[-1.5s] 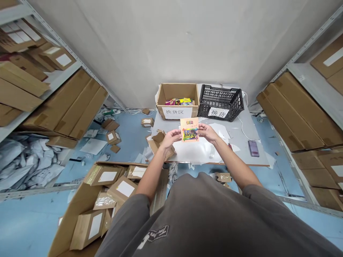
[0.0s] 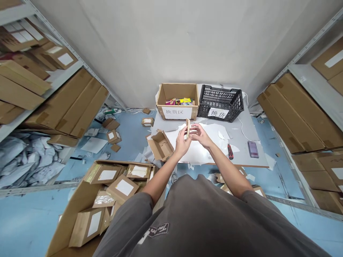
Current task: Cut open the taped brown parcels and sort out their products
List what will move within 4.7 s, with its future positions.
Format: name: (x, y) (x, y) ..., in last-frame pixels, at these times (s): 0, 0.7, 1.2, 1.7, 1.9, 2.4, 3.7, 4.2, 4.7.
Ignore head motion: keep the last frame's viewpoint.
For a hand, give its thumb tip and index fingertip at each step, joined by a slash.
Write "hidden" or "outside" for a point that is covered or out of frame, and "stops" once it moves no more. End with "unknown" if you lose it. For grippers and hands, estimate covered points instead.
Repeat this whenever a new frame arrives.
orange colorful product pack: (188, 129) (187, 131) (183, 124) (182, 111) (182, 99) (189, 101) stops
white packing paper: (194, 151) (194, 151) (194, 151) (194, 151) (194, 151) (194, 151) (194, 151) (177, 140) (173, 144)
left hand: (192, 136)/(188, 125) (178, 136)/(175, 125) (176, 129)/(173, 119) (178, 116)/(175, 103) (180, 104)/(180, 93) (179, 101)/(175, 90) (182, 158)/(183, 159) (166, 153)/(164, 148) (167, 160)/(169, 157)
right hand: (191, 136)/(192, 126) (189, 137)/(190, 126) (173, 127)/(178, 118) (182, 110)/(185, 103) (184, 99)/(186, 91) (192, 96)/(196, 90) (206, 156)/(207, 157) (166, 150)/(168, 147) (164, 151)/(164, 149)

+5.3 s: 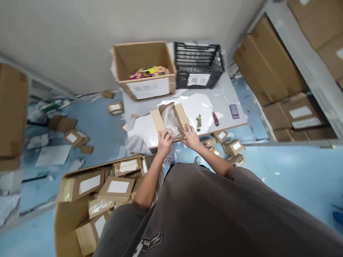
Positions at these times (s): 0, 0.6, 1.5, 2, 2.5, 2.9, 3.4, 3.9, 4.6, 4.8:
small open cardboard box: (170, 121) (263, 141) hidden hidden hidden hidden hidden hidden hidden hidden
white packing paper: (169, 118) (246, 135) hidden hidden hidden hidden hidden hidden hidden hidden
taped brown parcel with white label: (117, 189) (117, 189) (117, 189) (119, 192) (121, 189) (119, 196) (118, 202) (126, 191) (178, 127) (179, 128)
left hand: (172, 141)/(177, 139) (251, 149)/(256, 148) (146, 211)/(132, 213) (136, 193)/(124, 189) (135, 200)/(126, 194) (131, 206)/(123, 200) (134, 205)/(120, 206) (138, 204)/(123, 198) (179, 142)/(173, 131) (180, 141)/(174, 131)
right hand: (184, 141)/(182, 132) (253, 153)/(259, 147) (154, 186)/(140, 182) (133, 188)/(120, 186) (138, 190)/(123, 185) (129, 198)/(115, 186) (121, 205)/(108, 194) (131, 192)/(119, 175) unknown

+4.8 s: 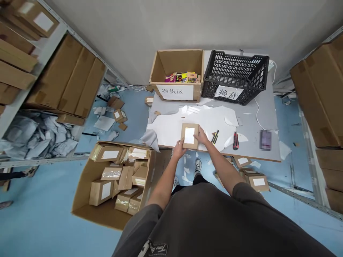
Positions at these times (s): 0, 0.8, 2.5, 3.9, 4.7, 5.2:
taped brown parcel with white label: (190, 136) (189, 134) (187, 133) (181, 133) (186, 134) (186, 134)
left hand: (186, 149)/(183, 137) (185, 146)/(181, 135) (189, 150)/(191, 139) (182, 145)/(177, 134) (183, 146)/(179, 136) (183, 150)/(188, 142)

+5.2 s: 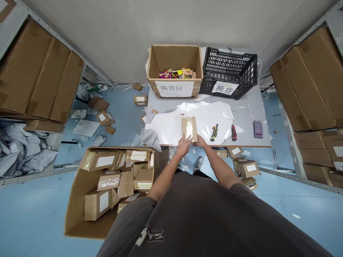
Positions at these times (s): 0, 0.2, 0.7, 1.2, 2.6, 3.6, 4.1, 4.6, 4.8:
yellow and black utility knife: (214, 132) (214, 132) (214, 132) (215, 132) (190, 121) (189, 120) (193, 125) (199, 134) (202, 138)
left hand: (188, 147)/(192, 137) (191, 146)/(194, 138) (186, 133)/(187, 117) (191, 133)/(184, 118) (190, 131)/(186, 119) (190, 130)/(185, 119) unknown
right hand: (192, 144)/(192, 133) (196, 144)/(194, 134) (217, 134)/(218, 127) (214, 131)/(215, 129) (186, 125)/(190, 122) (190, 128)/(190, 121) (195, 133)/(196, 127) unknown

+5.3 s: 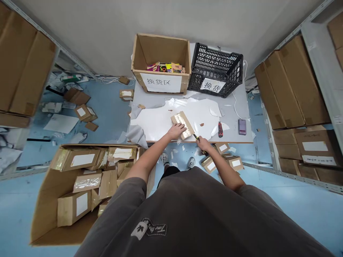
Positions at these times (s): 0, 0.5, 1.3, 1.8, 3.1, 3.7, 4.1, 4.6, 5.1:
taped brown parcel with white label: (182, 125) (179, 129) (174, 130) stops
yellow and black utility knife: (197, 139) (195, 132) (189, 133) (190, 133) (189, 135) (191, 139) (194, 135) (191, 134) (191, 133)
left hand: (180, 135)/(187, 130) (182, 139)/(185, 132) (178, 138)/(182, 130) (178, 136)/(182, 129) (178, 138)/(182, 129) (180, 138)/(181, 129) (179, 131)/(183, 125) (179, 131)/(181, 127) (179, 131)/(181, 127)
right hand: (196, 140)/(197, 141) (190, 131)/(193, 129) (189, 133)/(190, 136) (190, 133)/(191, 137) (188, 135)/(190, 139) (191, 139)/(192, 143) (194, 135)/(192, 136) (190, 135)/(190, 134) (189, 134)/(189, 132)

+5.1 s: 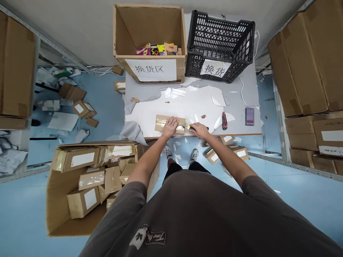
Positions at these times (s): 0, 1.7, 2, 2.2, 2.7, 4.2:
taped brown parcel with white label: (170, 124) (169, 123) (164, 120) (164, 118) (160, 118) (160, 121)
yellow and black utility knife: (191, 128) hidden (177, 108) (179, 115) (174, 111) (177, 126)
left hand: (177, 126)/(179, 121) (162, 125)/(161, 117) (162, 124)/(156, 122) (165, 122)/(157, 120) (165, 130)/(168, 122) (167, 130)/(170, 118)

